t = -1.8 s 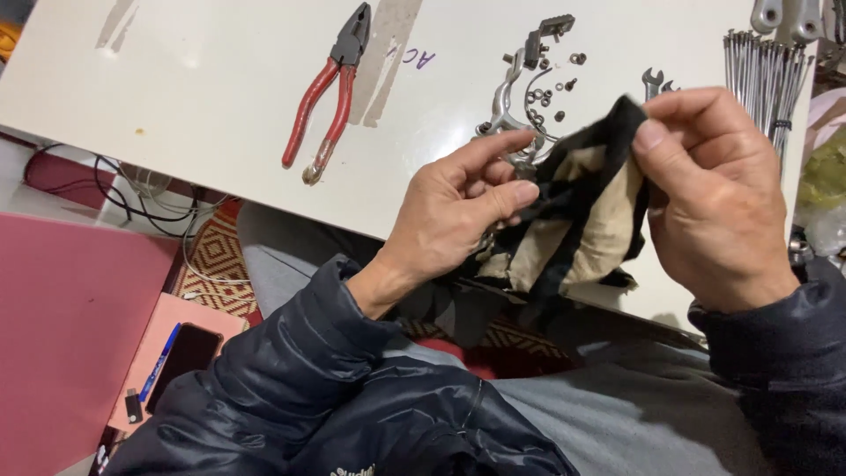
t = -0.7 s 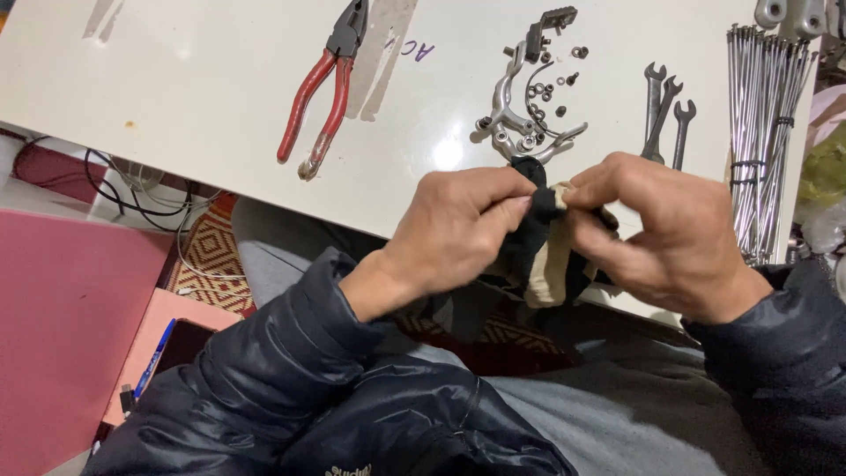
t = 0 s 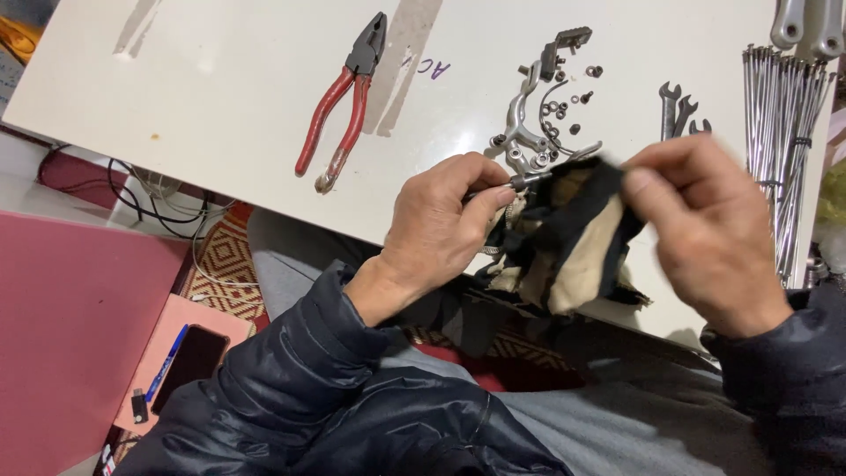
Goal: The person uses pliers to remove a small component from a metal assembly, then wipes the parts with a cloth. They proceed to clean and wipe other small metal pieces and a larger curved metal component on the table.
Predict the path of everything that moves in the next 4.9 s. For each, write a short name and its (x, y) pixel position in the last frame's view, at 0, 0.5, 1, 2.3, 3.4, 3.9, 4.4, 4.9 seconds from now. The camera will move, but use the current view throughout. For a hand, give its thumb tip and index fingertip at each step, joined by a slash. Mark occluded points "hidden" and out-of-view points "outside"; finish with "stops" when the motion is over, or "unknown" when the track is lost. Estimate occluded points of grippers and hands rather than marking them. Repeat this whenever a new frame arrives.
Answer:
black and beige striped cloth: (571, 238) (567, 245) (567, 249) (558, 272) (575, 255) (580, 239) (589, 240) (587, 239)
metal pivot bolt with collar: (509, 186) (535, 196) (535, 199) (552, 212) (549, 205) (581, 189) (592, 191) hidden
left hand: (504, 194)/(507, 191) (521, 210)/(525, 207) (523, 211)/(528, 214) (530, 217)/(532, 226) (528, 217)/(537, 239) (560, 218)/(573, 201) (577, 219)/(598, 223) (578, 219)/(602, 218)
right hand: (635, 187)/(635, 176) (606, 199)/(596, 185) (602, 199)/(595, 188) (575, 229)/(571, 212) (605, 195)/(598, 175) (624, 177)/(608, 140) (610, 208)/(621, 181) (612, 207)/(633, 190)

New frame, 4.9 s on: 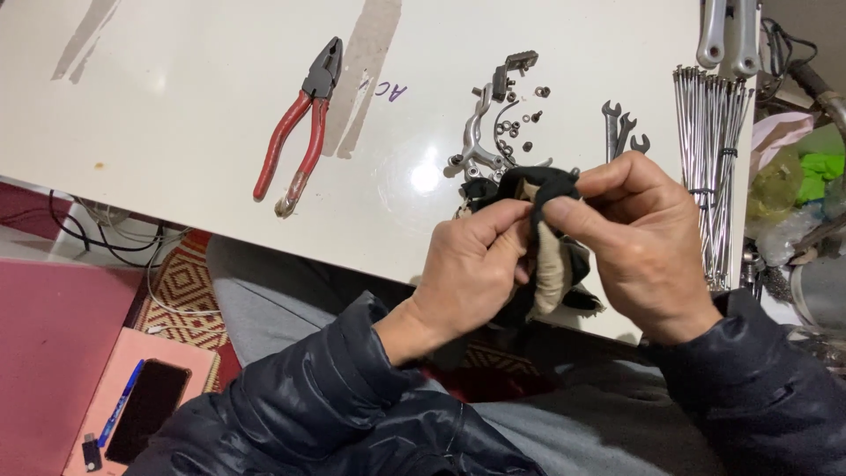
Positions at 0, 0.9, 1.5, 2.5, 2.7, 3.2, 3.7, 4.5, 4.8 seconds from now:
black and beige striped cloth: (542, 245) (545, 258) (560, 225) (562, 250) (558, 249) (558, 253) (561, 252) (550, 248) (557, 247)
metal pivot bolt with collar: hidden hidden (527, 194) (554, 221) (551, 216) (549, 215) (551, 224) (541, 203) (551, 216)
left hand: (532, 227)/(554, 224) (537, 237)/(555, 252) (517, 221)/(539, 220) (545, 247)/(558, 251) (539, 241)/(557, 236) (540, 243)/(558, 254) (535, 243)/(557, 259) (537, 238)/(539, 241) (540, 247)/(547, 254)
right hand: (563, 214)/(580, 198) (569, 228)/(581, 186) (618, 175)/(618, 164) (578, 229)/(567, 226) (561, 228)/(548, 216) (570, 232)/(560, 227) (578, 235)/(564, 229) (555, 216)/(540, 203) (565, 228)/(556, 221)

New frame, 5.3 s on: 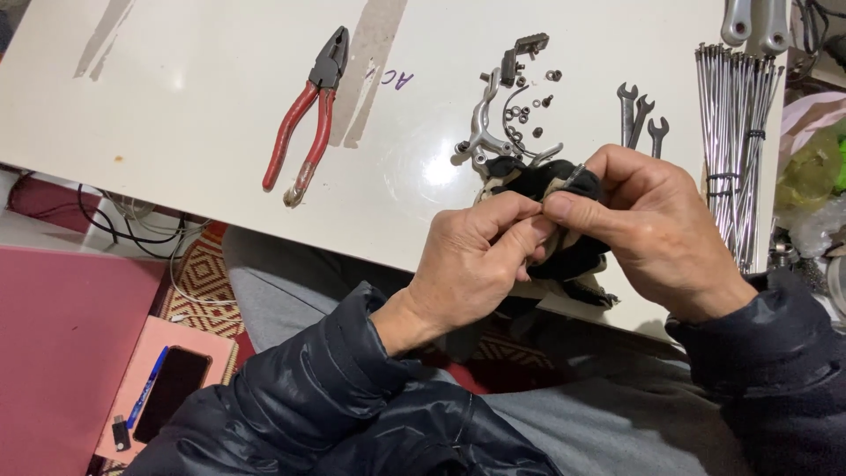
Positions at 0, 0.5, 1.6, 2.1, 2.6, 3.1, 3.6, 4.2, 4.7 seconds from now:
black and beige striped cloth: (566, 238) (570, 228) (542, 245) (566, 253) (571, 251) (567, 262) (567, 273) (568, 275) (572, 262)
metal pivot bolt with collar: (558, 194) (545, 188) (509, 160) (548, 187) (546, 189) (555, 196) (563, 210) stops
left hand: (542, 230)/(555, 234) (535, 218)/(551, 220) (504, 187)/(518, 186) (536, 224)/(546, 207) (535, 224)/(545, 210) (541, 230)/(554, 213) (547, 242)/(560, 228) (546, 244)/(566, 235) (537, 230)/(558, 232)
right hand: (560, 212)/(569, 208) (601, 192)/(578, 189) (593, 239)/(593, 237) (587, 226)/(566, 177) (641, 208)/(589, 186) (586, 223)/(563, 173) (573, 229)/(564, 220) (574, 226)/(562, 218) (588, 222)/(569, 209)

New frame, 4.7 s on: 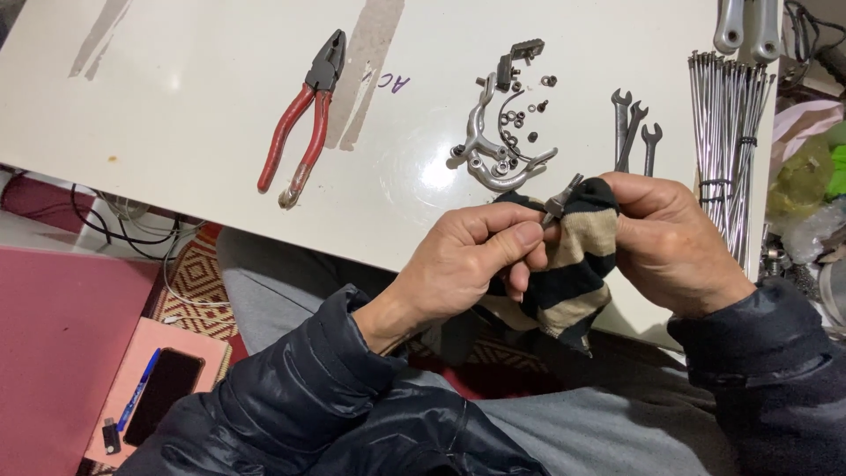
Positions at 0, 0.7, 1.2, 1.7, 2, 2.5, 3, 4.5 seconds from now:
black and beige striped cloth: (568, 264) (563, 250) (556, 276) (554, 272) (551, 276) (548, 274) (549, 264) (535, 276)
metal pivot bolt with collar: (554, 209) (546, 214) (555, 231) (549, 229) (545, 228) (544, 235) (531, 222) hidden
left hand: (534, 232)/(555, 234) (523, 223)/(544, 245) (535, 235)/(540, 241) (530, 231)/(535, 242) (531, 232)/(534, 238) (534, 237)/(535, 261) (515, 233)/(519, 236) (515, 252)/(518, 261)
right hand: (585, 224)/(566, 211) (598, 211)/(597, 176) (580, 239)/(575, 225) (576, 246)/(576, 230) (576, 243)/(571, 228) (587, 240)/(581, 228) (583, 210)/(586, 195) (564, 257)/(555, 250)

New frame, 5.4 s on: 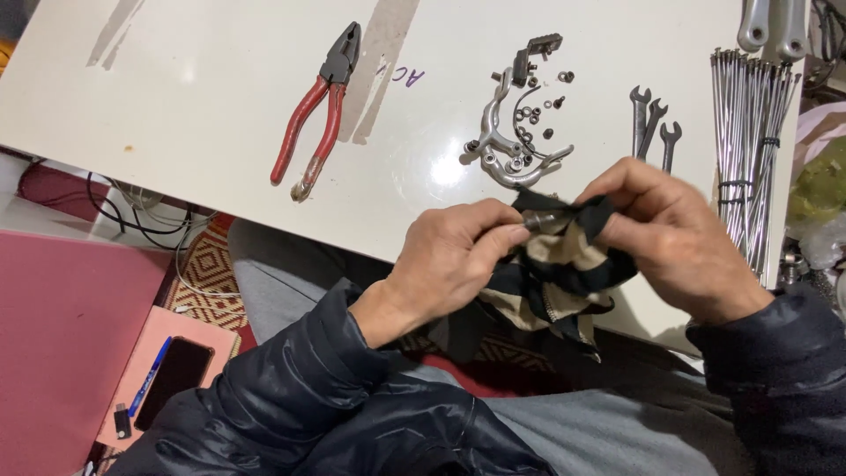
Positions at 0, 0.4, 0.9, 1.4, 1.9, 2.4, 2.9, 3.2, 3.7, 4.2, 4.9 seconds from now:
metal pivot bolt with collar: (533, 221) (532, 216) (540, 227) (542, 223) (538, 223) (547, 234) (531, 216) (527, 217) (531, 221) (532, 221) (516, 215)
right hand: (592, 223)/(584, 210) (612, 198)/(602, 179) (570, 235)/(556, 221) (583, 216)/(567, 214) (594, 211)/(558, 199) (575, 250)/(564, 235) (610, 206)/(597, 191) (588, 220)/(576, 203) (589, 215)/(576, 196) (576, 227)/(563, 208) (597, 226)/(581, 209)

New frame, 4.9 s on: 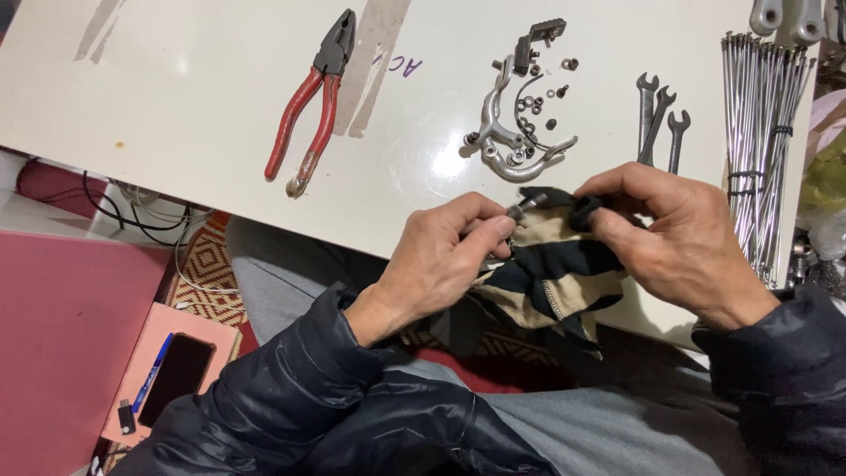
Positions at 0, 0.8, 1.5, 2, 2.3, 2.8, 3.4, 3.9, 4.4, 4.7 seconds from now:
metal pivot bolt with collar: (516, 212) (469, 180) (465, 183) (467, 189) stops
C-shaped silver brake arm: (521, 176) (521, 176) (516, 184) (497, 192) stops
left hand: (505, 227)/(511, 231) (465, 195)/(472, 192) (455, 193)/(454, 190) (460, 197)/(455, 192) (463, 198)/(455, 193) stops
right hand: (598, 221)/(581, 204) (604, 185)/(604, 166) (573, 169)/(562, 151) (564, 162)/(552, 149) (545, 175)/(532, 153) (544, 175)/(527, 159) (553, 166)/(548, 169) (563, 163)/(555, 167) (547, 168)/(544, 174) (569, 163)/(568, 160)

